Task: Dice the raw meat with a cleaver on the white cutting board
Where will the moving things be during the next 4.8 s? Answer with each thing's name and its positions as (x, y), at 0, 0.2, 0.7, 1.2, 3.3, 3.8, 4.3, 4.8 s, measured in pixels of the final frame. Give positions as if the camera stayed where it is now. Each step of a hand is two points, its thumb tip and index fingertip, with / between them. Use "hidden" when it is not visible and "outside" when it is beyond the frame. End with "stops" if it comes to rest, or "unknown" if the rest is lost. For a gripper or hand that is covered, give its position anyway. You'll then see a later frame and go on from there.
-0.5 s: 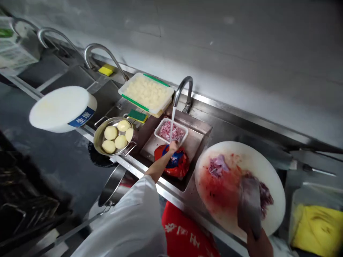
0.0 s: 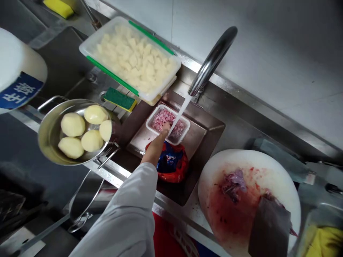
steel cleaver: hidden hidden (269, 231) (273, 235) (267, 240) (267, 241) (268, 239) (279, 231)
small strip of raw meat: hidden (168, 124) (189, 162) (246, 233) hidden hidden hidden hidden
small piece of raw meat: hidden hidden hidden hidden hidden hidden (196, 152) (255, 237)

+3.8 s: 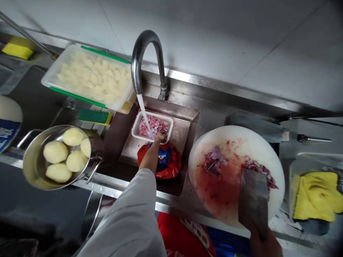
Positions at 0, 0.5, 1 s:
steel cleaver: (254, 200) (253, 197) (256, 186)
small piece of raw meat: hidden (168, 140) (236, 197)
right hand: (250, 224)/(256, 230) (250, 219)/(250, 219) (257, 217)/(254, 210)

